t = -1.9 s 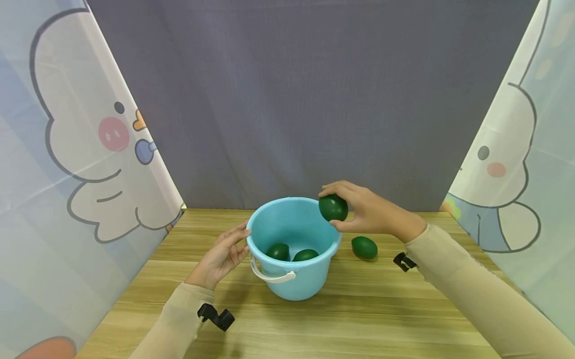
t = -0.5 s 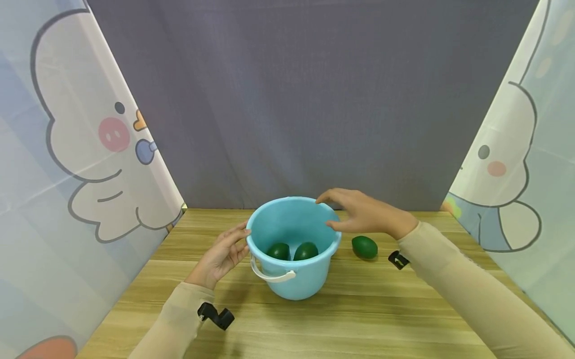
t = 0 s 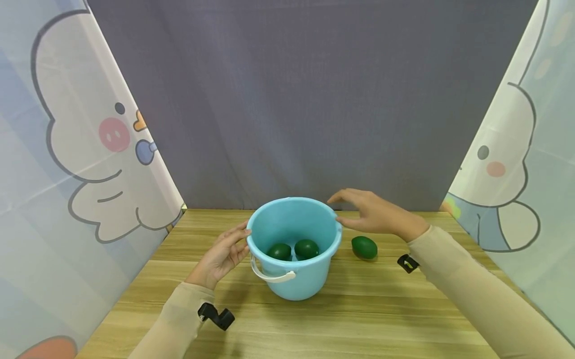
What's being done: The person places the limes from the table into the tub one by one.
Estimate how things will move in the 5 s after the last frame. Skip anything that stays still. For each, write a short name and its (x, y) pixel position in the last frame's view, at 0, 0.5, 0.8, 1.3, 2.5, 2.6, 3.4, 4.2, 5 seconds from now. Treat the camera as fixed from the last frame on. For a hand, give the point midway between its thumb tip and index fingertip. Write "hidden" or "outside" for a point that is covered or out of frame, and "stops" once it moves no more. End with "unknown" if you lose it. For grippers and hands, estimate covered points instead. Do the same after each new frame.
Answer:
right hand: (334, 215) (342, 215) (347, 216) (351, 219) (358, 235) (359, 238) (362, 247) (362, 250) (361, 252)

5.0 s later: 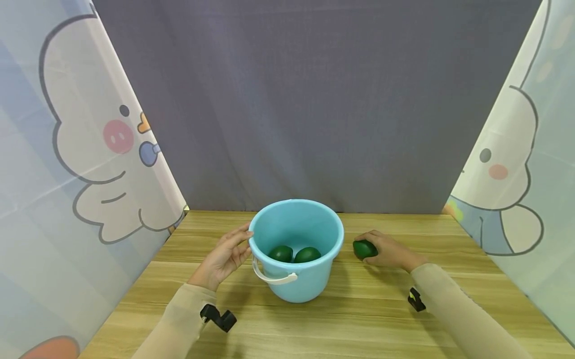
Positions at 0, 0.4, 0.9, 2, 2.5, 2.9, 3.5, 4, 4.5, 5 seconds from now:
dark green lime: (366, 250) (365, 250) (366, 250) (369, 245) (369, 242) (369, 239) (370, 235) (368, 232) (365, 226) (363, 222)
right hand: (363, 254) (363, 254) (363, 255) (367, 251) (367, 246) (367, 244) (368, 240) (367, 235) (363, 230) (362, 225)

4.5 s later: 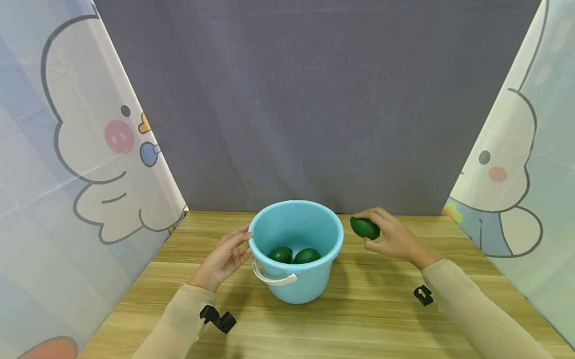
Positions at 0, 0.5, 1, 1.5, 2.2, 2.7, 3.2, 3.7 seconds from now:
dark green lime: (365, 227) (363, 223) (360, 219) (360, 215) (355, 208) (352, 207) (349, 203) (342, 203)
right hand: (363, 231) (362, 226) (359, 222) (358, 218) (354, 213) (351, 211) (348, 208) (341, 208)

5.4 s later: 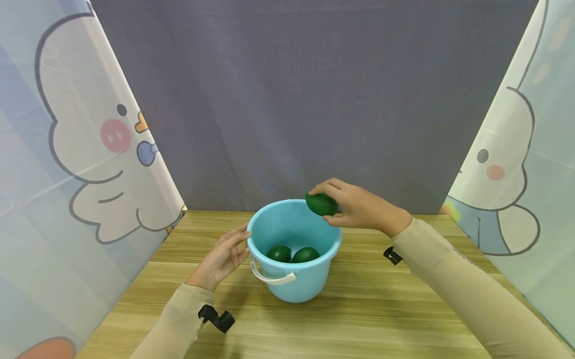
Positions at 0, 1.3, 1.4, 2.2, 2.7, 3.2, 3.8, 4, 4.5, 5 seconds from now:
dark green lime: (322, 203) (292, 241) stops
right hand: (318, 209) (310, 215) (312, 216) (324, 213) (328, 214) (334, 216) (340, 220) (344, 221) (351, 227) (355, 236)

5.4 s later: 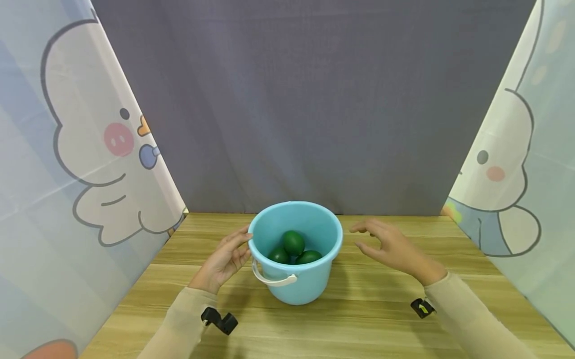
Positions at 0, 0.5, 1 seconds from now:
right hand: (357, 242) (362, 247) (365, 251)

